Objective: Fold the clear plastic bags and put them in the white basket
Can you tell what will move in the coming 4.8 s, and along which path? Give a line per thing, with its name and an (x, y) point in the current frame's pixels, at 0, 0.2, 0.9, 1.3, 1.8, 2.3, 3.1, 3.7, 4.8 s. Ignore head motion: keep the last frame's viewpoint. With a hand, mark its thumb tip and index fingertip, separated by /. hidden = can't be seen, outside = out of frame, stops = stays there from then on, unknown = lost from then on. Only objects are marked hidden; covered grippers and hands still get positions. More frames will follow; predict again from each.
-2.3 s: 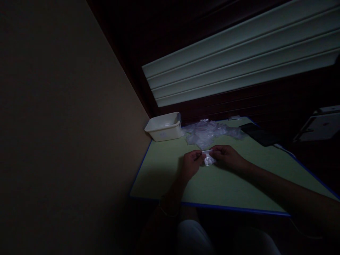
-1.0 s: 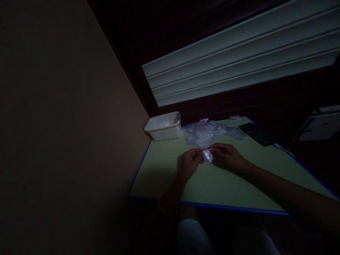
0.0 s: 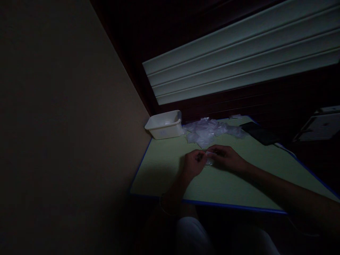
small clear plastic bag: (209, 158) (209, 158) (208, 156) (207, 157) (206, 159) (206, 159) (207, 155) (206, 153) (205, 152)

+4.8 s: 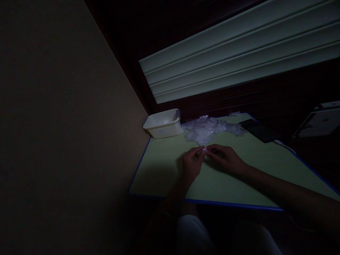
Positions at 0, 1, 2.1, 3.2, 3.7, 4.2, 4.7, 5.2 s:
right hand: (207, 153)/(204, 152) (209, 154)/(203, 151) (209, 151)/(209, 153) (211, 151)/(211, 153) (208, 154)/(206, 156) (206, 156)/(210, 162) (206, 163)/(210, 166) (207, 159)/(207, 161)

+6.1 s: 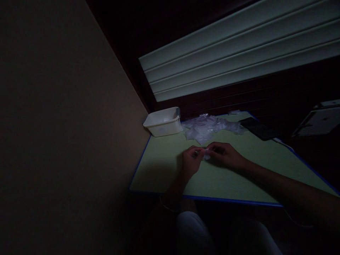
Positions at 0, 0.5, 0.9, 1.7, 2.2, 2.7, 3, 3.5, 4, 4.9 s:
small clear plastic bag: (207, 154) (206, 152) (204, 151) (205, 150) (204, 150) stops
left hand: (204, 150)/(205, 152) (204, 150)/(203, 150) (204, 150)/(203, 150) (206, 153)/(208, 150) (202, 149)/(204, 148) (202, 148)/(203, 148) (201, 147)/(202, 147) (200, 146)/(202, 148) (200, 146)/(202, 147) (206, 151)/(205, 145)

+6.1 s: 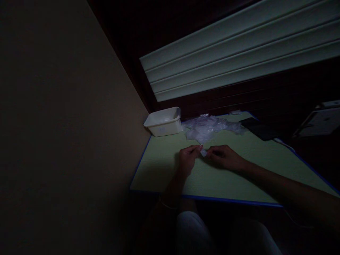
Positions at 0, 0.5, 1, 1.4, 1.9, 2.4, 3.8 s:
right hand: (207, 154)/(208, 159) (209, 159)/(201, 153) (208, 158)/(206, 160) stops

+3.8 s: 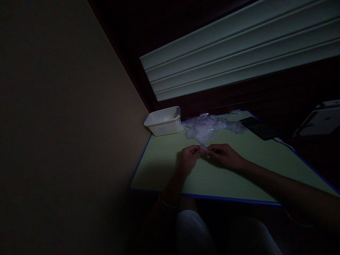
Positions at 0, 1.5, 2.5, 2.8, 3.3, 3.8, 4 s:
left hand: (204, 149)/(204, 152) (203, 148)/(203, 148) (209, 154)/(208, 158) (203, 149)/(205, 154) stops
right hand: (206, 151)/(205, 156) (206, 155)/(208, 160) (212, 147)/(211, 151) (211, 147)/(207, 136) (209, 155)/(198, 144) (211, 151)/(201, 140) (218, 140)/(208, 130)

